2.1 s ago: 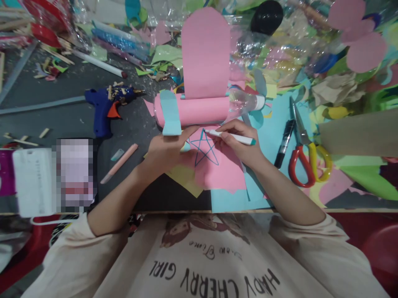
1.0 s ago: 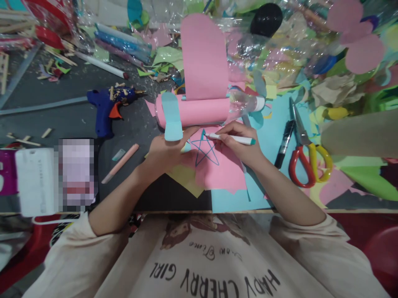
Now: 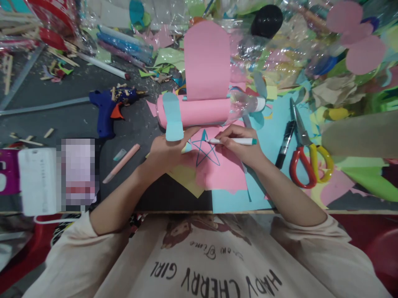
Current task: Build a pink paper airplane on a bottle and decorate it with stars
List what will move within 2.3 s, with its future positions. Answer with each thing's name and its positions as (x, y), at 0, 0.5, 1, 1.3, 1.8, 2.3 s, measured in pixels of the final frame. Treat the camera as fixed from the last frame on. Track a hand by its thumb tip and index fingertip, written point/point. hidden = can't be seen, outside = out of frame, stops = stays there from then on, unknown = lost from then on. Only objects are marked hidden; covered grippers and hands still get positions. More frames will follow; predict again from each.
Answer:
right hand: (217, 137)/(219, 143) (218, 135)/(219, 139) (219, 135)/(220, 141) (220, 135)/(220, 141) (221, 136)/(221, 143) (215, 145)/(214, 143)

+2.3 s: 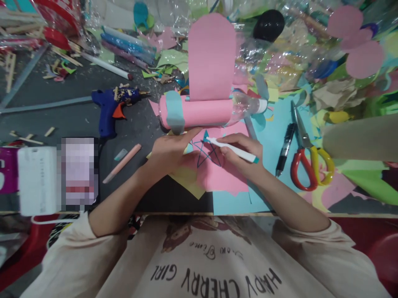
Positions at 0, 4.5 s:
left hand: (194, 151)/(197, 132) (190, 145)/(193, 144)
right hand: (217, 146)/(216, 143) (224, 140)/(218, 146)

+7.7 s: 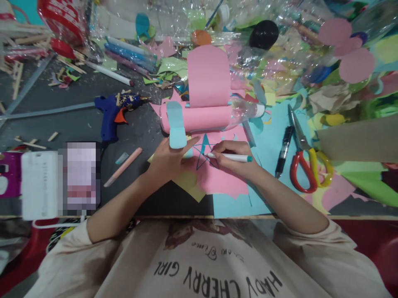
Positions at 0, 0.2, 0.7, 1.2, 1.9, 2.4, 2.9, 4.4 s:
white marker with teal end: (229, 156) (235, 149) (231, 153) stops
right hand: (212, 154)/(216, 160) (219, 145)/(219, 150) (215, 150)/(217, 156) (216, 150)/(217, 156) (214, 152)/(215, 157) (214, 153)/(219, 159) (214, 152)/(218, 158) (216, 149)/(220, 155)

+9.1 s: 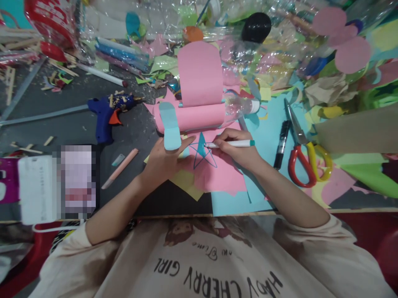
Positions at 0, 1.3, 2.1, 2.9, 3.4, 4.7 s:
right hand: (214, 143)/(217, 148) (215, 141)/(217, 147) (217, 141)/(219, 146) (217, 143)/(221, 148) (220, 144)/(221, 149) (235, 134)/(216, 133)

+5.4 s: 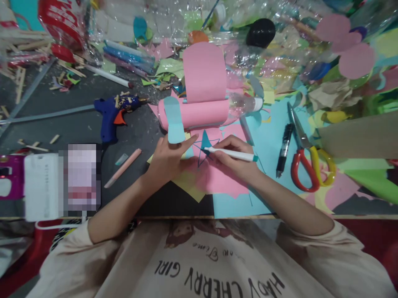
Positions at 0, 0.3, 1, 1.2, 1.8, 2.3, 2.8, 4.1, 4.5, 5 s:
white marker with teal end: (231, 154) (227, 157) (225, 164) (224, 167) (236, 144) (243, 141) (229, 156) (229, 156) (228, 162) (230, 156)
right hand: (212, 150)/(216, 153) (209, 155)/(213, 159) (210, 163)/(213, 169) (209, 166)/(209, 171) (247, 134)/(216, 131) (232, 136)/(223, 138) (214, 154)/(215, 155) (214, 154)/(216, 156) (212, 162)/(214, 167) (216, 154)/(216, 157)

